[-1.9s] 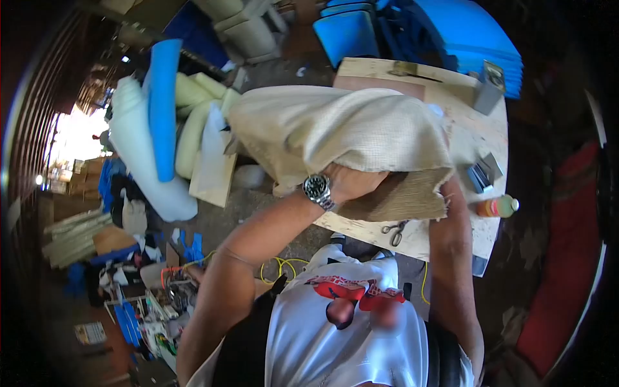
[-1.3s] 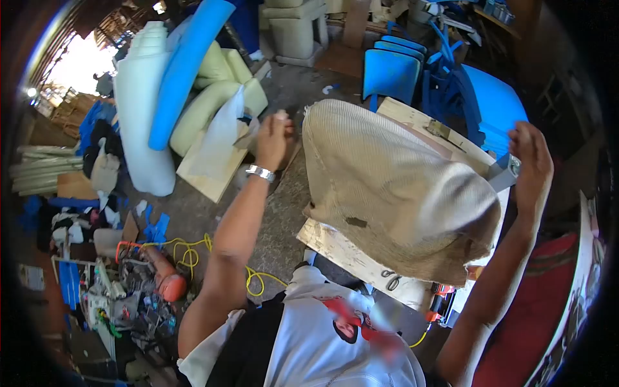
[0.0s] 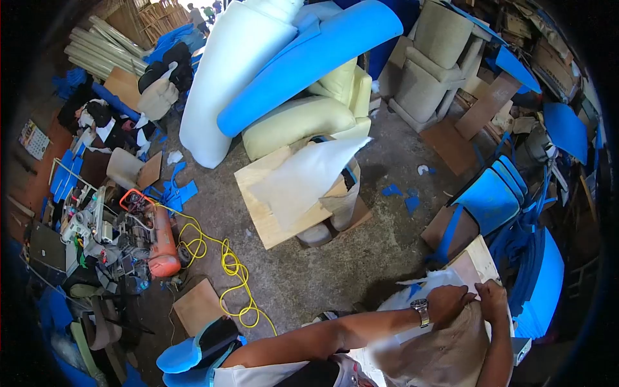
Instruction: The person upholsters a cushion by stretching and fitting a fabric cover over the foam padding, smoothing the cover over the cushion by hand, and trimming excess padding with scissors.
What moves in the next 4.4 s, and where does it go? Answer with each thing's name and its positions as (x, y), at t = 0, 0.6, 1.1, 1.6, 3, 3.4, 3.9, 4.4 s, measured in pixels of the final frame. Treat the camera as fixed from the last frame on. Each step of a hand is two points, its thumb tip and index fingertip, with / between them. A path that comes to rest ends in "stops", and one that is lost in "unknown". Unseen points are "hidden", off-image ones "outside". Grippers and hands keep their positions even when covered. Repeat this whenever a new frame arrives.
beige woven fabric cover: (440, 350) (452, 336) (451, 374) outside outside outside stops
foam cushion wrapped in white padding: (411, 302) (411, 302) (411, 302) (411, 302) (411, 302) (411, 302) (406, 376) outside
left hand: (472, 296)/(461, 295) (444, 295)/(436, 292) (497, 355)/(511, 331) outside/(471, 380) outside outside/(493, 386) outside outside
right hand: (478, 286)/(482, 293) (466, 285)/(472, 289) outside outside outside outside outside outside

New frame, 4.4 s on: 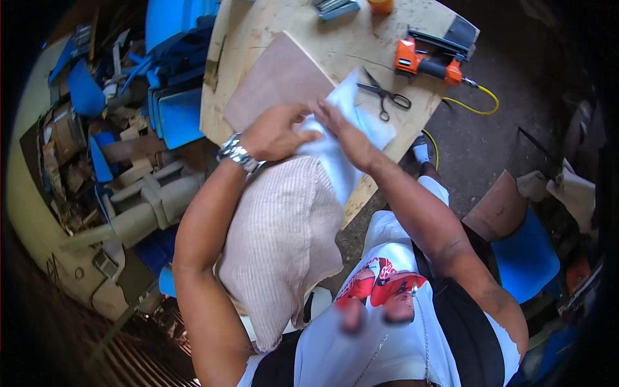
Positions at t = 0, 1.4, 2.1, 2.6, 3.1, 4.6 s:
beige woven fabric cover: (280, 237) (280, 213) (286, 230) (271, 212) (232, 275) (233, 261)
foam cushion wrapped in white padding: (334, 150) (339, 115) (327, 193) stops
left hand: (317, 134)/(309, 113) (304, 110)/(287, 113) (293, 293)/(242, 247) (234, 323)/(222, 298) (205, 249)/(203, 238) (235, 194)/(245, 188)
right hand: (328, 114)/(318, 98) (312, 156)/(323, 153) (282, 140)/(287, 125) (280, 120)/(283, 110) (212, 305)/(218, 268) (223, 278)/(230, 256)

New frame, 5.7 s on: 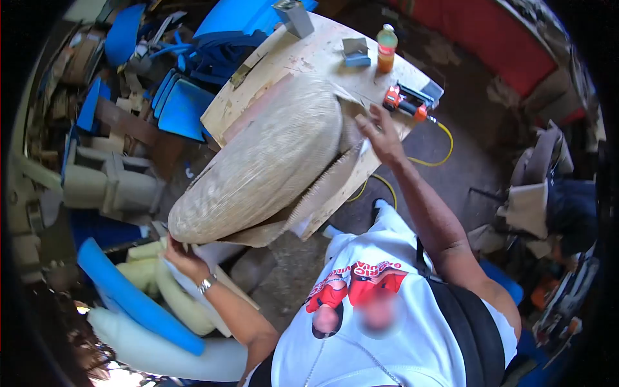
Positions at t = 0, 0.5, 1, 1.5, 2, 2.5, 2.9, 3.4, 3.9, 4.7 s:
beige woven fabric cover: (266, 164) (273, 160) (288, 151) (297, 149) (287, 167) (277, 170) (248, 181) (258, 176) (266, 181) (245, 188)
foam cushion wrapped in white padding: (328, 170) (328, 170) (328, 170) (328, 170) (328, 170) (328, 170) (328, 170) (328, 170) (328, 170) (230, 229)
left hand: (165, 247)/(172, 229) (168, 214)/(171, 213) (246, 95)/(247, 104) (308, 100)/(301, 101) (301, 78)/(291, 78) (157, 155)/(161, 154) (192, 215)/(208, 213) (225, 199)/(230, 199) (237, 196)/(240, 196) (212, 208)/(216, 209)
right hand: (361, 120)/(367, 108) (365, 143)/(363, 144) (328, 81)/(328, 96) (325, 90)/(333, 99) (338, 105)/(348, 119) (359, 156)/(365, 159) (307, 64)/(311, 58) (281, 84)/(290, 78) (281, 92)/(290, 85) (254, 102)/(266, 96)

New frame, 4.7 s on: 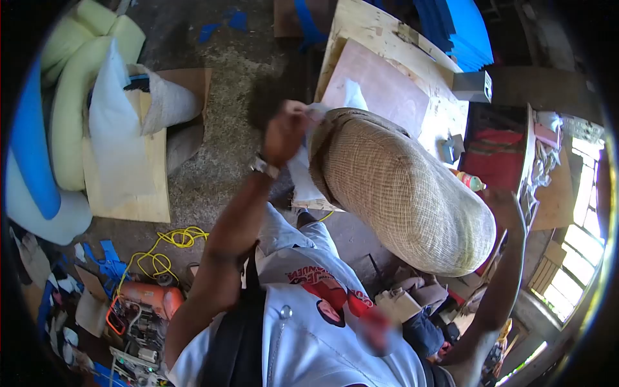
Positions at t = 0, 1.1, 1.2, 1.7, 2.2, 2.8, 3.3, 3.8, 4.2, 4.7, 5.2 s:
beige woven fabric cover: (401, 189) (395, 190) (391, 188) (383, 196) (371, 192) (372, 173) (370, 188) (376, 190) (376, 182) (376, 186) (371, 195)
foam cushion wrapped in white padding: (305, 164) (307, 156) (304, 157) (309, 115) (320, 111) (328, 114) (316, 104) stops
left hand: (307, 112)/(299, 109) (306, 114)/(299, 110) (312, 112)/(305, 107) (363, 107)/(343, 107) (316, 116)/(310, 112) (342, 114)/(341, 116) (316, 120)/(316, 121) (313, 116)/(307, 122) (328, 120)/(321, 120) (317, 103)/(315, 115) (313, 108)/(307, 111)
right hand: (485, 190)/(484, 192) (412, 116)/(406, 114) (391, 107)/(387, 105) (357, 122)/(364, 128) (348, 113)/(354, 118) (350, 104)/(355, 103) (336, 106)/(343, 106) (343, 111)/(347, 114) (344, 100)/(350, 103) (342, 105)/(347, 108) (341, 98)/(348, 101)

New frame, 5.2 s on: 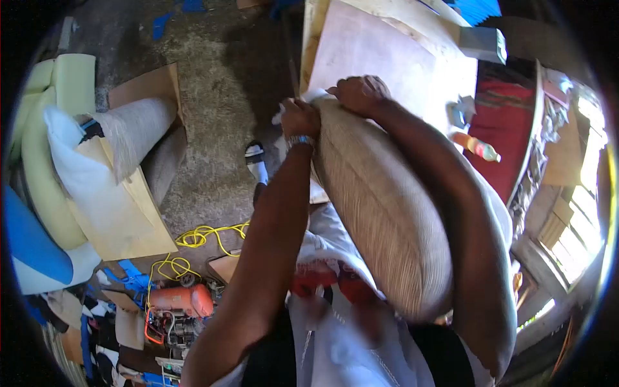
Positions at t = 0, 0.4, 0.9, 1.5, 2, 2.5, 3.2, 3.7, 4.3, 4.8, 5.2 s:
beige woven fabric cover: (382, 203) (411, 189) (406, 176) (431, 205) (455, 227) (457, 224) (447, 203) (433, 200) (446, 203) (465, 228) (449, 224)
left hand: (300, 100)/(294, 102) (299, 92)/(294, 97) (299, 109)/(288, 105) (262, 120)/(269, 106) (462, 314)/(489, 290) (487, 277)/(502, 253) (471, 166)/(461, 158) (460, 155)/(450, 147) (468, 161)/(459, 151) (525, 222)/(497, 220) (519, 215)/(492, 211)
right hand: (335, 90)/(344, 88) (446, 338)/(482, 282) (373, 295)/(394, 264) (508, 242)/(506, 224) (431, 195)/(421, 189) (417, 190)/(409, 186) (453, 172)/(445, 164) (439, 159)/(432, 158) (459, 164)/(447, 163) (464, 156)/(445, 157) (445, 144)/(432, 148)

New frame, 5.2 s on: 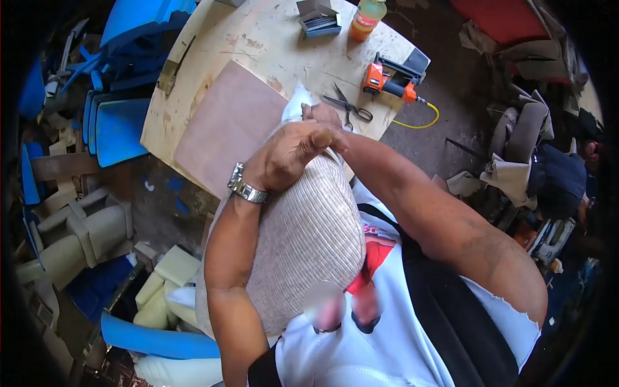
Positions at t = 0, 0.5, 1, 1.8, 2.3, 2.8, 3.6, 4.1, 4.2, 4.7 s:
beige woven fabric cover: (305, 232) (285, 233) (278, 222) (308, 219) (309, 210) (281, 236) (255, 279) (266, 305) (268, 307) (257, 288)
left hand: (323, 145)/(343, 155) (338, 205)/(338, 196) (335, 195)/(358, 185) (294, 113)/(325, 143) (281, 115)/(302, 124) (337, 317)/(327, 310) (366, 260)/(326, 244) (199, 332)/(189, 311) (207, 330)/(195, 313) (234, 295)/(222, 280)
right hand: (303, 106)/(311, 117) (316, 127)/(321, 131) (321, 114)/(324, 113) (368, 147)/(357, 134) (321, 150)/(290, 139) (279, 116)/(288, 125) (314, 94)/(300, 107) (287, 329)/(244, 321) (274, 339)/(230, 341) (251, 324)/(230, 339)

